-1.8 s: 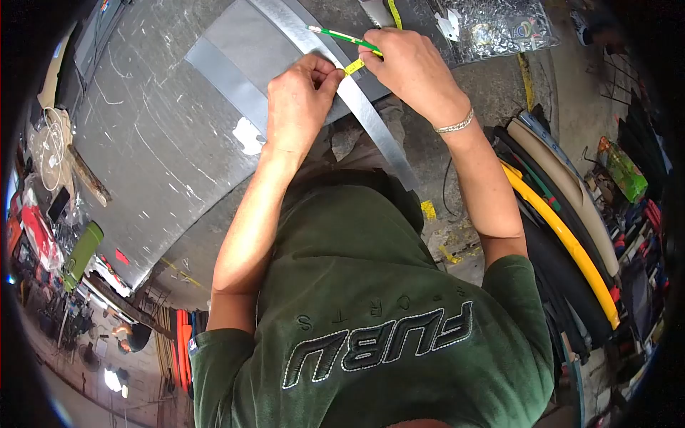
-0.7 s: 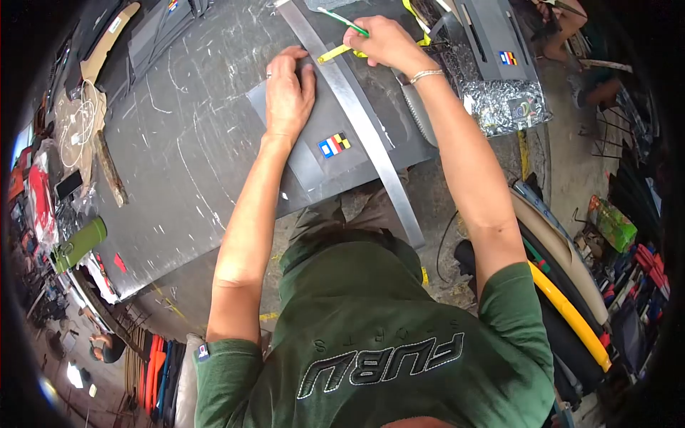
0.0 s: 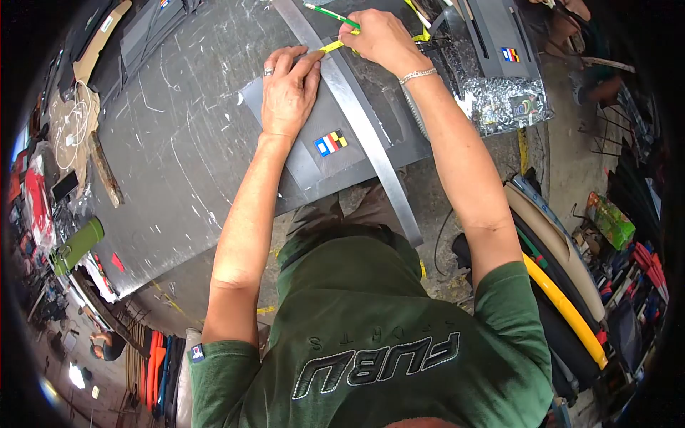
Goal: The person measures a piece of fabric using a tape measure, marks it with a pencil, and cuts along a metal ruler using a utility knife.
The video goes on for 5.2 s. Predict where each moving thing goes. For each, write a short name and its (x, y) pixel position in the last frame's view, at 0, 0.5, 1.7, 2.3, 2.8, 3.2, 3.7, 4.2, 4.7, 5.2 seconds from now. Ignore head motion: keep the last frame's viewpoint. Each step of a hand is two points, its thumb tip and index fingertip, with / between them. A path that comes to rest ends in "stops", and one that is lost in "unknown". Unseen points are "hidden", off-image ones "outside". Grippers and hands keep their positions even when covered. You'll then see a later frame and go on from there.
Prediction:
green pencil: (337, 17) (338, 17) (572, 408) outside outside (546, 422) (418, 179) (411, 163) stops
yellow tape measure: (333, 46) (333, 46) (398, 60) stops
left hand: (318, 66)/(320, 54) (318, 66)/(320, 54) (330, 77)/(320, 57) (333, 73)/(317, 50) (333, 24)/(328, 13) (334, 28)/(327, 8) (347, 109)/(331, 75) stops
right hand: (344, 34)/(352, 32) (343, 34)/(351, 33) outside outside outside outside (406, 171)/(407, 176) (387, 166)/(392, 179) stops

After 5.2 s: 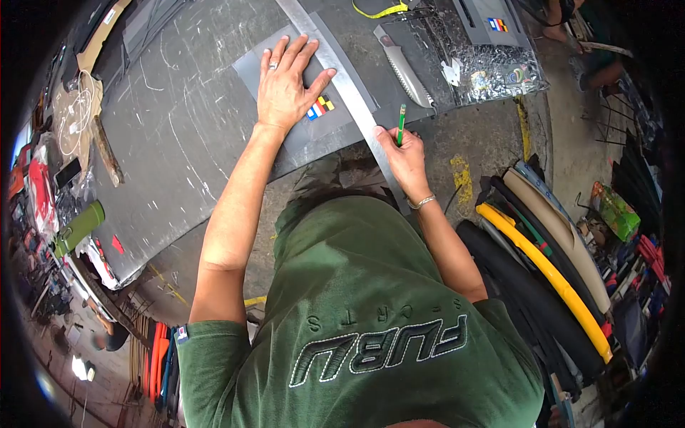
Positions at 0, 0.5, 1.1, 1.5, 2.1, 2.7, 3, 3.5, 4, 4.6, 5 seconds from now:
green pencil: (400, 128) (400, 127) (400, 127) (400, 128) (400, 127) (425, 120) outside outside outside (326, 34) (361, 72)
yellow tape measure: (371, 16) (371, 16) (371, 16) (371, 16) (371, 16) (371, 16) (371, 16) (338, 6) (354, 6) (338, 43) (358, 94)
right hand: (376, 129)/(381, 142) (376, 128)/(382, 147) (378, 128)/(389, 149) (376, 130)/(381, 142) (377, 128)/(384, 146) (400, 115)/(407, 132) (370, 3)/(388, 5) outside outside (332, 60)/(341, 49) (373, 82)/(376, 75)

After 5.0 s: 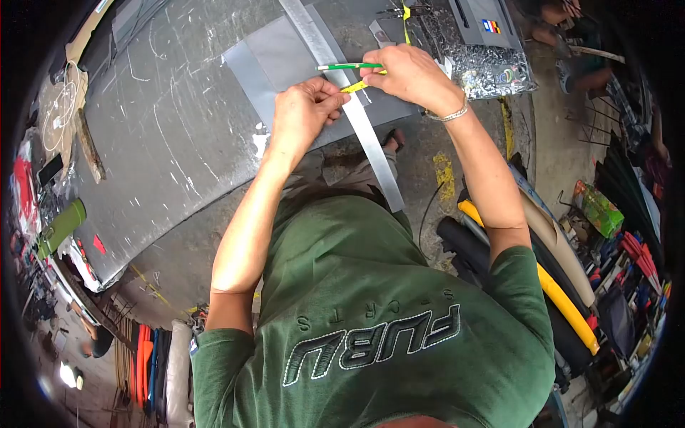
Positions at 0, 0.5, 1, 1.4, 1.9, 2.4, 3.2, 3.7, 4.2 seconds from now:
green pencil: (356, 65) (358, 68) (358, 66) (358, 66) (357, 64) (356, 63) outside stops
yellow tape measure: (356, 87) (358, 87) (358, 87) (358, 87) (356, 87) (356, 88) (316, 17) stops
left hand: (342, 96)/(339, 96) (344, 93)/(336, 103) (347, 92)/(337, 103) (347, 92)/(337, 103) (347, 92)/(337, 103) (347, 92)/(337, 104) (304, 20)/(292, 30) stops
right hand: (368, 76)/(371, 69) (371, 75)/(376, 69) (372, 72)/(374, 67) (373, 73)/(374, 68) (374, 74)/(375, 70) (372, 72)/(377, 68) (333, 4)/(336, 4) stops

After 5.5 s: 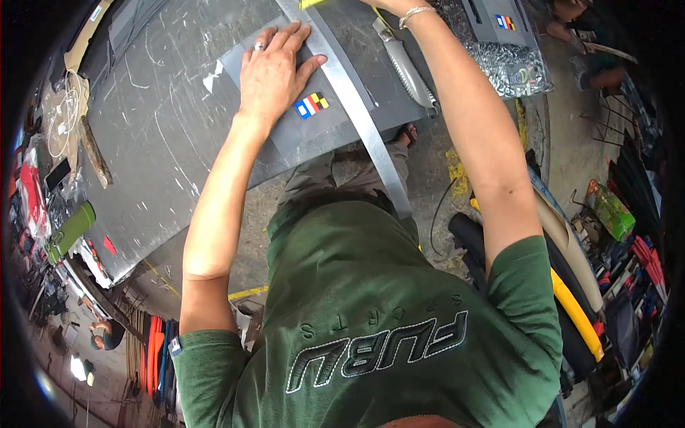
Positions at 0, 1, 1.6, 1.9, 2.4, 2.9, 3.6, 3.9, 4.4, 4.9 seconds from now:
green pencil: hidden (395, 128) (399, 123) (399, 124) (394, 121) (445, 42) (447, 51) stops
yellow tape measure: (311, 3) (396, 22) stops
gray utility knife: (406, 67) (406, 67) (406, 67) (406, 67) (406, 67) (406, 67) (406, 61) (423, 80) (397, 134) (398, 123)
left hand: (322, 59)/(305, 29) (304, 56)/(308, 28) unknown
right hand: outside (380, 130)/(390, 148) (378, 130)/(381, 139) (377, 130)/(380, 139) (376, 131)/(381, 137) (454, 58)/(454, 42) (393, 78)/(412, 60) (413, 100)/(427, 82) (382, 131)/(382, 142) (378, 129)/(377, 134)

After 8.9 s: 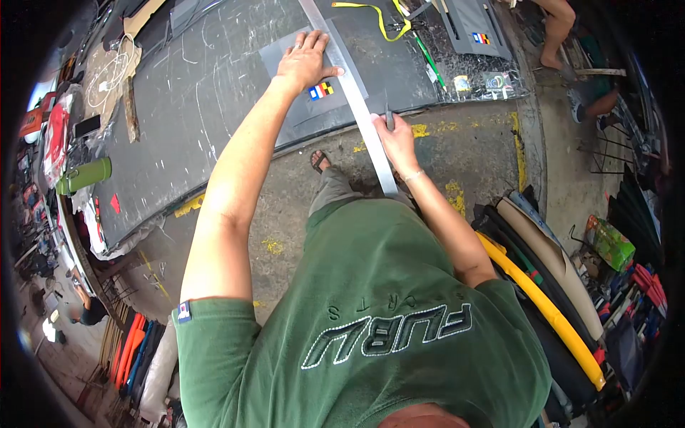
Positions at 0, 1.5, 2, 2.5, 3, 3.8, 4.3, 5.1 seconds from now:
long metal ruler: (346, 77) (354, 91) stops
gray utility knife: (389, 117) (340, 43) (340, 44) (336, 42) (344, 60) (361, 94) (424, 72) hidden
left hand: (339, 73)/(325, 34) (344, 86)/(324, 38) stops
right hand: (374, 119)/(379, 123) (347, 56)/(342, 33) (346, 57)/(342, 34) (344, 53)/(338, 33) (352, 74)/(347, 49) (369, 110)/(367, 82) (417, 74)/(424, 60) (348, 15)/(334, 15)

